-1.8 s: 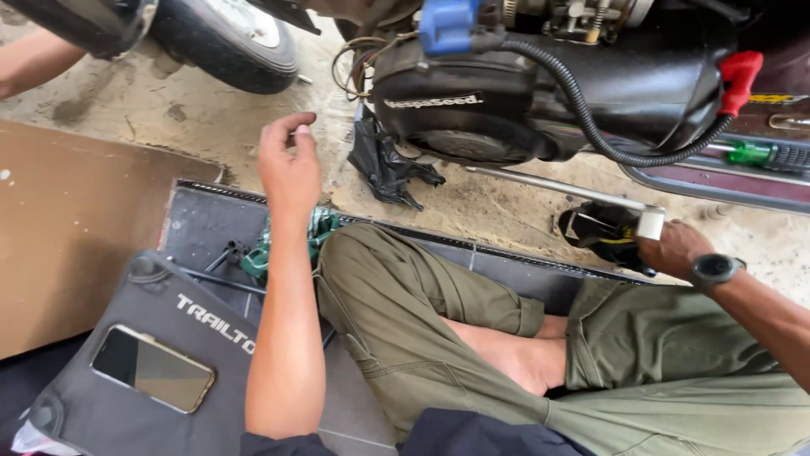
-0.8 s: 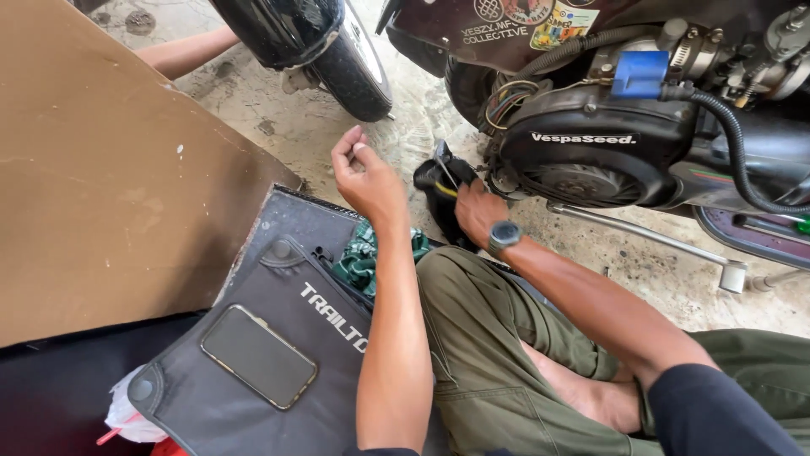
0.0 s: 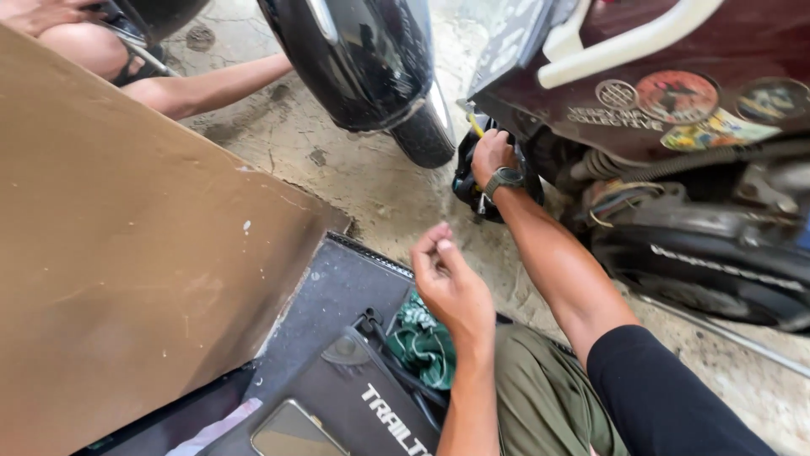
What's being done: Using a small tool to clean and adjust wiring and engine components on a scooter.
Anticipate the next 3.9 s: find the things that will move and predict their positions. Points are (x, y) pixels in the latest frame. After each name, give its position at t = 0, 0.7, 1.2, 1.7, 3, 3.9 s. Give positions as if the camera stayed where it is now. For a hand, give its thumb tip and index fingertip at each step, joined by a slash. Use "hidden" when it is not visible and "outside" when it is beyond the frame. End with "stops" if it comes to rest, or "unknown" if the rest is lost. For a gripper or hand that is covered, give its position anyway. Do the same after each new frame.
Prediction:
yellow-handled wire brush: (475, 124) (458, 160) (571, 330) outside outside outside
black tool pouch: (483, 171) (570, 165) stops
left hand: (444, 240)/(449, 226) (423, 254)/(422, 239) (423, 258)/(423, 242) (587, 255)/(587, 241) (621, 260)/(628, 250) (616, 259)/(624, 249)
right hand: (487, 151)/(494, 142) (463, 188)/(467, 185) (597, 353)/(574, 331) outside outside outside

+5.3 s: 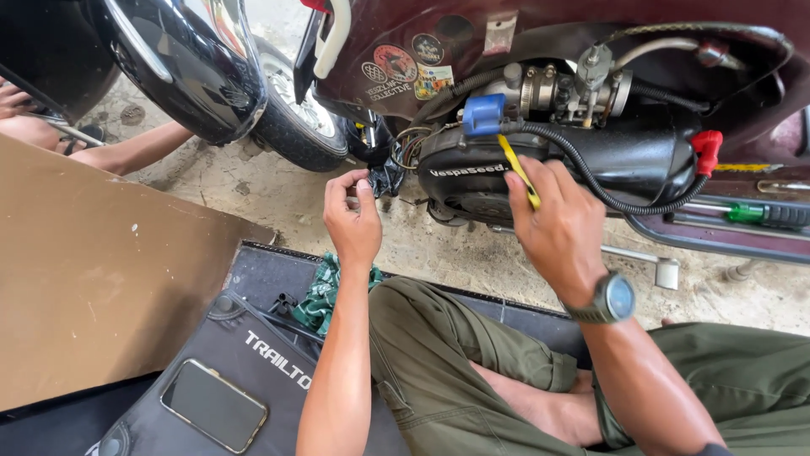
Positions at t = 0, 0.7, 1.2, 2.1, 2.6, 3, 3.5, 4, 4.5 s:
right hand: (508, 174)/(519, 157) (507, 173)/(519, 156) (494, 177)/(515, 161) (518, 165)/(512, 150) (528, 174)/(527, 168) (520, 180)/(523, 176) (516, 197)/(518, 189) (506, 189)/(508, 183) (510, 186)/(511, 180)

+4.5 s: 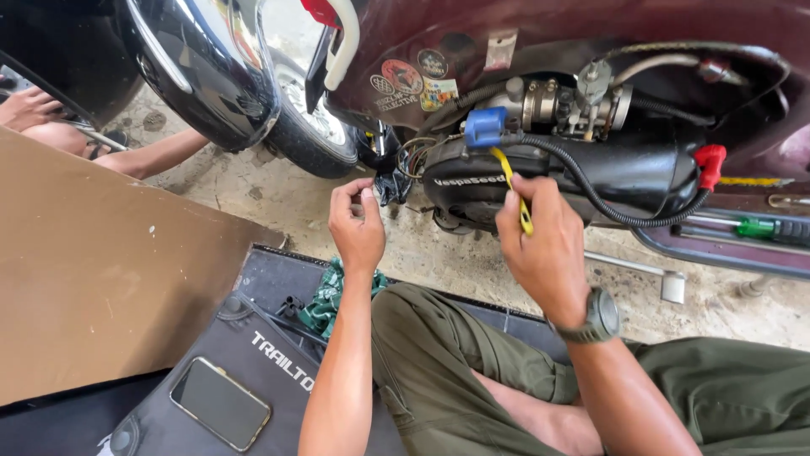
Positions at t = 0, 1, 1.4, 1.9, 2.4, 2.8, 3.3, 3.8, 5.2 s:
yellow-handled wire brush: (513, 186) (499, 194) (503, 196) (519, 190) (524, 193) (521, 185) (525, 187) (515, 193) (502, 217)
left hand: (368, 191)/(373, 184) (365, 193)/(371, 185) (364, 192)/(370, 183) (364, 192)/(370, 183) (364, 190)/(370, 182) (366, 191)/(371, 183) (374, 196)/(376, 185) (383, 198)/(386, 186) (375, 196)/(378, 185)
right hand: (514, 196)/(516, 189) (493, 205)/(499, 198) (504, 212)/(508, 204) (522, 201)/(523, 191) (528, 203)/(530, 195) (523, 198)/(526, 189) (526, 195)/(529, 186) (512, 206)/(519, 197) (517, 239)/(510, 222)

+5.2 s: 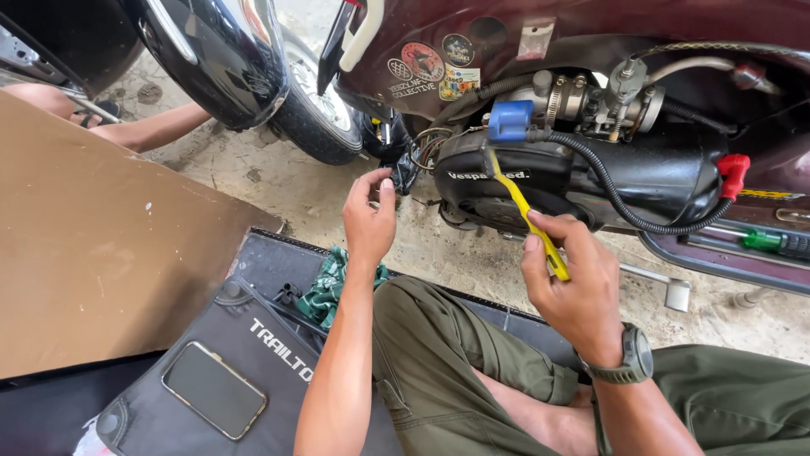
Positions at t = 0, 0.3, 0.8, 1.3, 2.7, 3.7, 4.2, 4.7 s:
yellow-handled wire brush: (524, 212) (522, 222) (517, 195) (511, 189) (495, 188) (497, 185) (490, 187) (504, 199)
right hand: (538, 235)/(532, 218) (523, 224)/(514, 212) (521, 199)/(516, 187) (512, 193)/(511, 184) (497, 193)/(494, 182) (503, 190)/(500, 177) (496, 193)/(493, 180) (511, 203)/(506, 195)

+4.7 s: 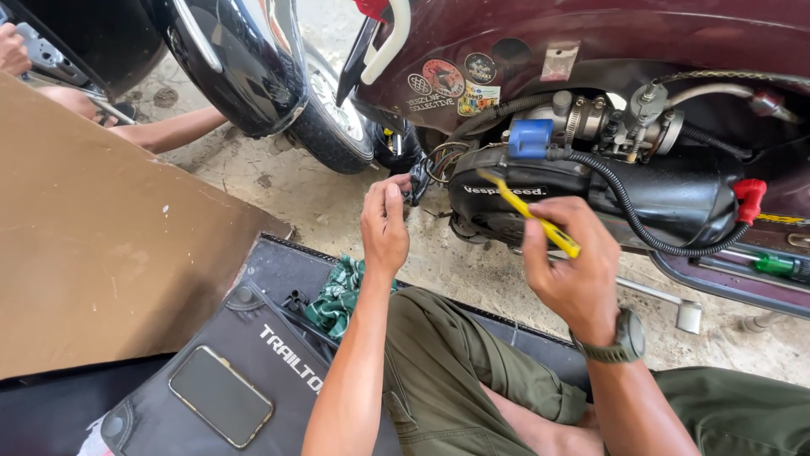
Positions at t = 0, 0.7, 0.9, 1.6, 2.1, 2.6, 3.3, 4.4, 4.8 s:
yellow-handled wire brush: (526, 213) (556, 216) (569, 214) (537, 211) (524, 207) (509, 203) (522, 205) (617, 241) (617, 220)
right hand: (534, 217)/(528, 209) (563, 219)/(555, 215) (576, 217)/(569, 213) (545, 216)/(541, 210) (530, 214)/(526, 206) (513, 209)/(510, 200) (526, 207)/(519, 198) (631, 258)/(637, 245) (618, 225)/(625, 217)

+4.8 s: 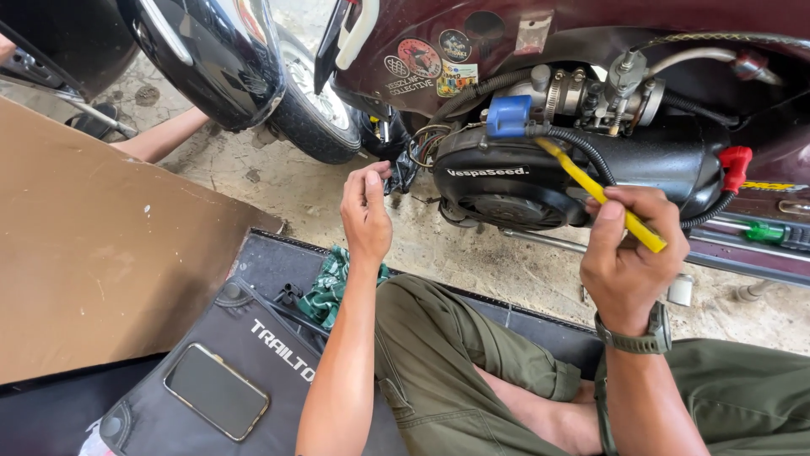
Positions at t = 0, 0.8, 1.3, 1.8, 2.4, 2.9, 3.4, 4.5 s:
yellow-handled wire brush: (599, 194) (571, 191) (589, 180) (580, 166) (581, 179) (568, 227) (529, 180) (538, 207)
right hand: (599, 199)/(606, 190) (571, 195)/(574, 204) (598, 188)/(594, 204) (587, 175)/(588, 192) (593, 189)/(593, 206) (579, 239)/(593, 246) (549, 198)/(530, 176) (554, 230)/(537, 205)

